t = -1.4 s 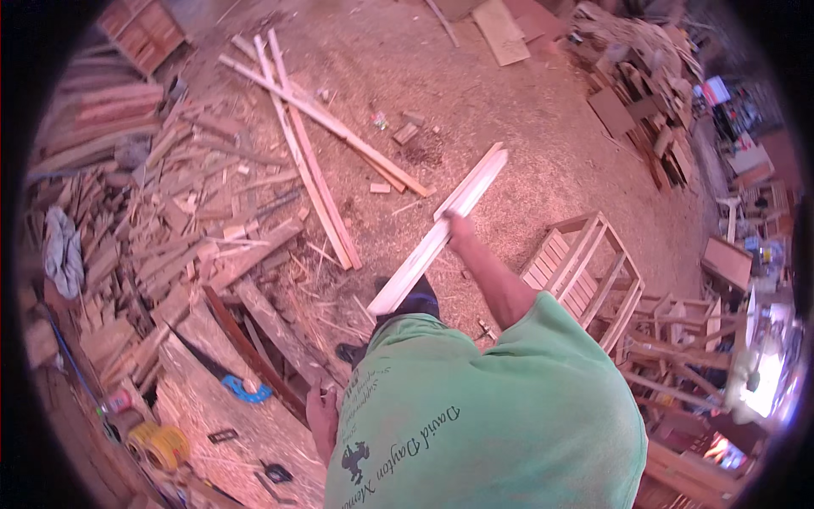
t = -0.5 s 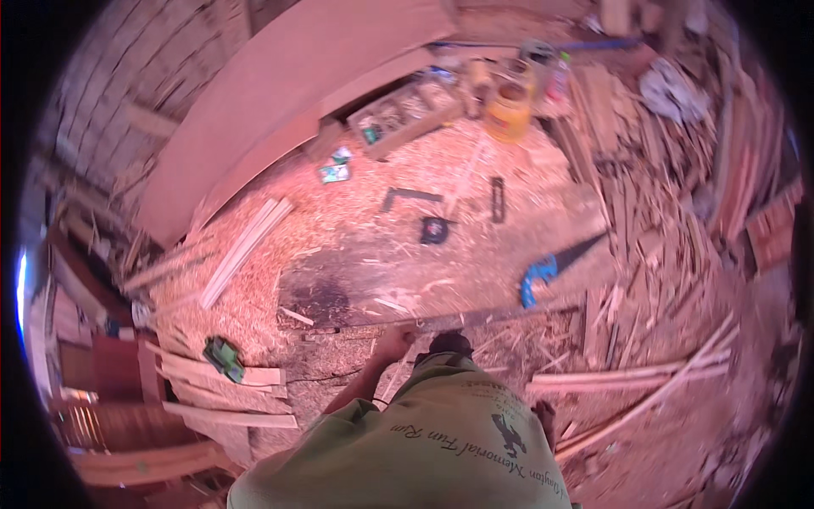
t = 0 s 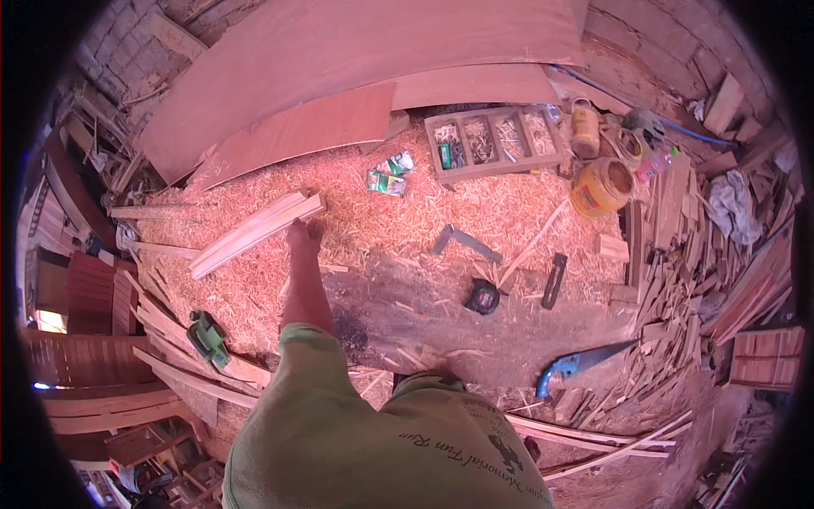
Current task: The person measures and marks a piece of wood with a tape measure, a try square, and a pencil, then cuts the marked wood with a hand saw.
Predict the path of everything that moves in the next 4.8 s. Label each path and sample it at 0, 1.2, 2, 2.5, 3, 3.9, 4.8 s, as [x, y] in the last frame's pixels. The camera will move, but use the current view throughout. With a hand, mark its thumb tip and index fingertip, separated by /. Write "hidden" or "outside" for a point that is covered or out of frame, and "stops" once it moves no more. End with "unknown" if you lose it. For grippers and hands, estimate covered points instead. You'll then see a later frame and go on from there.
pair of long planed wood strips: [254, 232] [346, 333] [411, 330] [431, 340] [487, 352] [487, 352] [456, 361]
metal try square: [463, 238] [463, 238] [463, 238] [463, 238] [461, 239] [469, 327] [474, 380]
yellow pencil: hidden hidden hidden hidden hidden [591, 413] [586, 443]
hand saw with blue handle: [576, 364] [602, 343] stops
left hand: [297, 216]/[303, 217] [413, 338]/[413, 338] [459, 357]/[450, 351] [452, 349]/[457, 327] [440, 230]/[425, 221] [456, 320]/[452, 299] [452, 363]/[455, 346]
right hand: [526, 435]/[523, 432] [572, 370]/[592, 350] [574, 378]/[590, 357] [691, 426]/[699, 406] unknown

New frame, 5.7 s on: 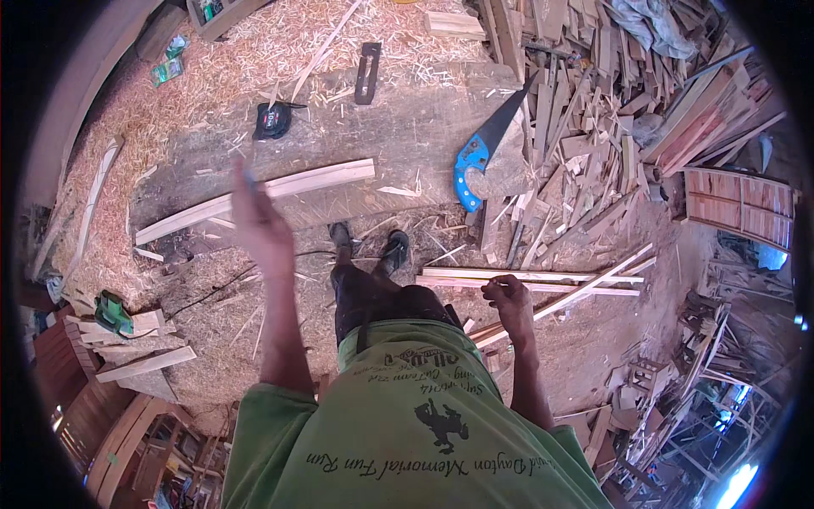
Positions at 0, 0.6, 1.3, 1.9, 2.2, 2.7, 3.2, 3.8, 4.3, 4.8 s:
pair of long planed wood strips: [257, 193] [257, 193] [257, 193] [252, 180] [233, 153] [246, 144] [255, 140] stops
metal try square: [242, 185] [342, 154] [335, 162] [384, 165] [340, 135] [325, 121] stops
yellow pencil: hidden hidden [423, 194] [420, 161] [380, 128] [372, 121] stops
left hand: [263, 182]/[236, 160] [365, 197]/[363, 172] [360, 202]/[358, 177] [403, 221]/[402, 191] [363, 187]/[363, 158] [346, 169]/[346, 142] [343, 169]/[347, 144] [343, 170]/[349, 145] [344, 169]/[349, 142] [349, 159]/[348, 141]
right hand: [491, 282]/[491, 282] [503, 291]/[503, 290] [431, 212]/[428, 198] [420, 195]/[407, 171] [386, 163]/[373, 139] [365, 154]/[365, 130] stops

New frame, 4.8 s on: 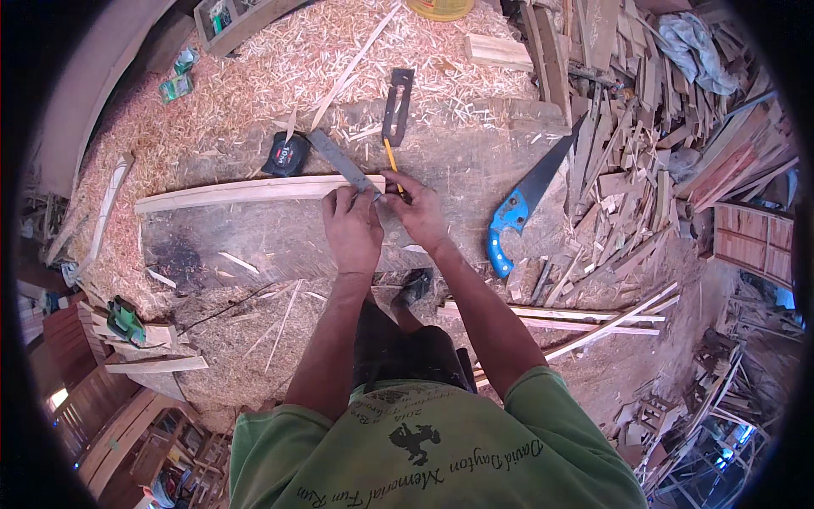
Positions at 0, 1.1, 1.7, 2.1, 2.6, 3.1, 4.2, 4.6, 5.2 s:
pair of long planed wood strips: [258, 190] [258, 190] [258, 190] [258, 190] [258, 190] [280, 194] [285, 202] stops
metal try square: [348, 169] [347, 168] [347, 166] [351, 168] [345, 166] [303, 204] [388, 208] stops
yellow pencil: [393, 164] [379, 186] [380, 183] [383, 183] [402, 168] [417, 186] [423, 205] [429, 230] [421, 235]
left hand: [370, 207]/[370, 188] [368, 208]/[369, 189] [367, 205]/[371, 188] [369, 205]/[372, 187] [352, 213]/[359, 187] [267, 166]/[277, 152] [383, 198]/[388, 178] [377, 209]/[379, 189] [380, 213]/[382, 194]
right hand: [384, 199]/[385, 173] [407, 215]/[392, 185] [410, 209]/[393, 183] [410, 203]/[396, 180] [399, 209]/[396, 184] [397, 218]/[407, 198] [402, 228]/[407, 218] [386, 252]/[401, 240] [388, 256]/[395, 248]

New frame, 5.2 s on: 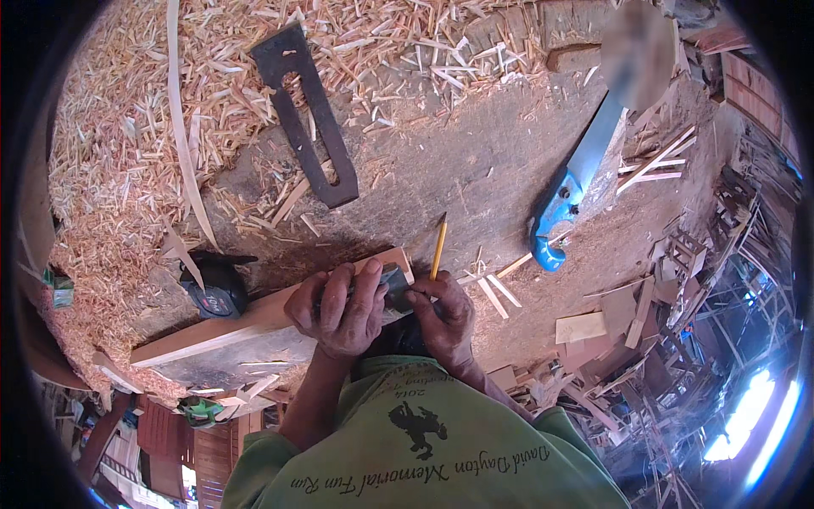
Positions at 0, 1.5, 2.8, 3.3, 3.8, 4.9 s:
pair of long planed wood strips: [267, 314] [267, 314] [267, 314] [255, 330] stops
metal try square: [392, 285] [400, 286] [400, 320] [409, 327] [405, 322] [378, 283]
yellow pencil: [439, 248] [424, 254] [464, 331] [499, 331] [503, 340] [475, 321]
left hand: [382, 288]/[370, 260] [375, 263]/[371, 237] [376, 283]/[364, 264] [379, 291]/[365, 280] [369, 285]/[356, 276] [334, 243]/[314, 223]
right hand: [411, 297]/[416, 288] [446, 308]/[448, 269] [476, 351]/[471, 331] [509, 349]/[505, 334] [513, 355]/[511, 341] [492, 339]/[484, 325]

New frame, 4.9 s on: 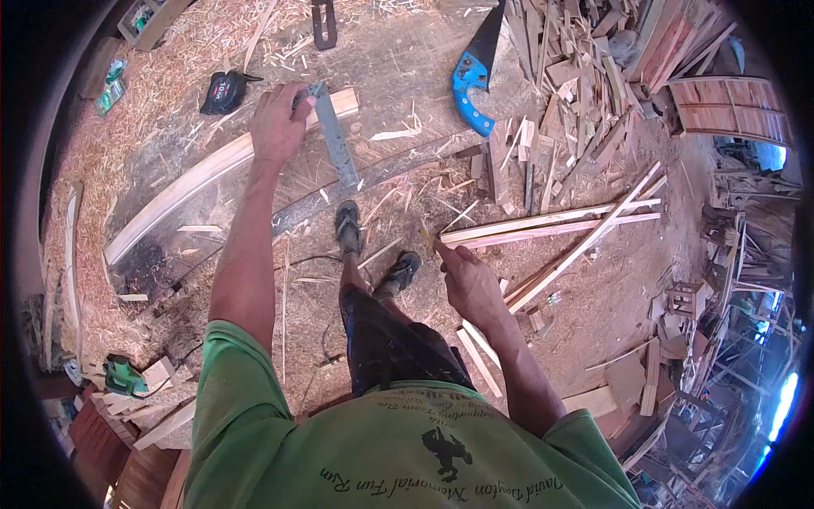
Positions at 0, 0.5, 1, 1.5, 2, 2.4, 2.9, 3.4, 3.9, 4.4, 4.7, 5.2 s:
metal try square: [331, 127] [332, 128] [332, 126] [335, 61] [381, 30] stops
yellow pencil: [430, 237] [393, 189] [349, 117] [517, 133] hidden hidden [781, 341] [763, 264] [380, 179] [413, 169] [402, 159] [381, 187]
long thin wood sliver: [258, 29] [258, 29] [258, 29] [258, 29] [276, 8] [198, 54] [164, 131] [143, 164] [130, 196] [253, 208] [257, 230] [102, 286]
small wood scrap: [132, 296] [132, 296] [132, 296] [132, 296] [132, 296] [132, 296] [132, 296] [132, 296] [132, 296] [132, 296] [132, 296] [121, 309]
small pointed wood sliver: [200, 228] [200, 228] [200, 228] [200, 228] [200, 228] [200, 228] [200, 228] [200, 228] [200, 228] [188, 241] [182, 249] [191, 232]
left hand: [310, 99]/[303, 85] [312, 100]/[306, 85] [314, 104]/[309, 89] [304, 70]/[295, 61] [250, 57]/[247, 45] [185, 75]/[193, 56] [160, 154]/[158, 138] [125, 220]/[116, 210] [132, 214]/[120, 207] [189, 252]/[185, 223] [208, 272]/[200, 240] [139, 292]/[131, 308]
right hand: [454, 271]/[441, 242] [421, 223]/[406, 186] [368, 135]/[357, 104] [546, 66]/[531, 55] unknown

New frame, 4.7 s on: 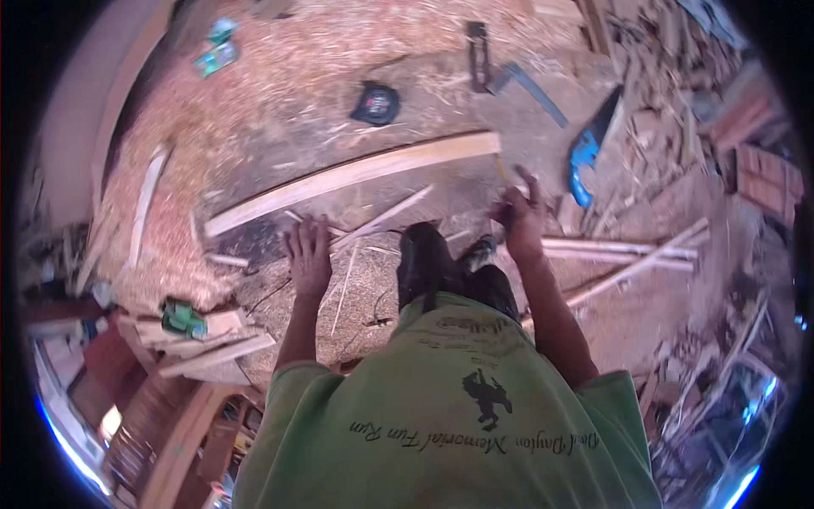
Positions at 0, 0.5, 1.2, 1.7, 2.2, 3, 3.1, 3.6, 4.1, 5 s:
yellow pencil: [502, 172] [476, 187] [445, 206] [445, 206] [445, 206] [535, 253] [540, 256] [620, 305] hidden hidden
black tape measure: [376, 103] [376, 103] [376, 103] [376, 103] [376, 103] [376, 103] [376, 103] [391, 100] [308, 52] [308, 52]
hand saw with blue handle: [590, 141] [590, 141] [590, 141] [590, 141] [590, 141] [590, 141] [590, 141] [590, 141] [590, 141] [607, 149]
long thin wood sliver: [382, 219] [190, 228] [339, 135] [565, 224] hidden hidden hidden hidden hidden hidden
small wood scrap: [228, 260] [212, 254] [342, 194] [594, 247] hidden hidden hidden hidden hidden hidden
small pointed wood sliver: [312, 224] [325, 212] [345, 195] [586, 249] hidden hidden hidden hidden hidden hidden
left hand: [325, 243]/[325, 215] [232, 239]/[219, 250] [355, 191]/[337, 200] [569, 260]/[562, 243] [441, 237]/[439, 228] [480, 289]/[483, 283] [483, 290]/[486, 284] [411, 117]/[406, 85] [407, 149]/[411, 121] [459, 162]/[448, 129]
right hand: [507, 189]/[510, 173] [511, 186]/[509, 177] [535, 261]/[530, 261] [523, 303]/[519, 302] [481, 312]/[482, 311] [511, 282]/[516, 264] [508, 287]/[511, 270] [621, 293]/[628, 283] [741, 370]/[738, 355] [587, 166]/[605, 147]

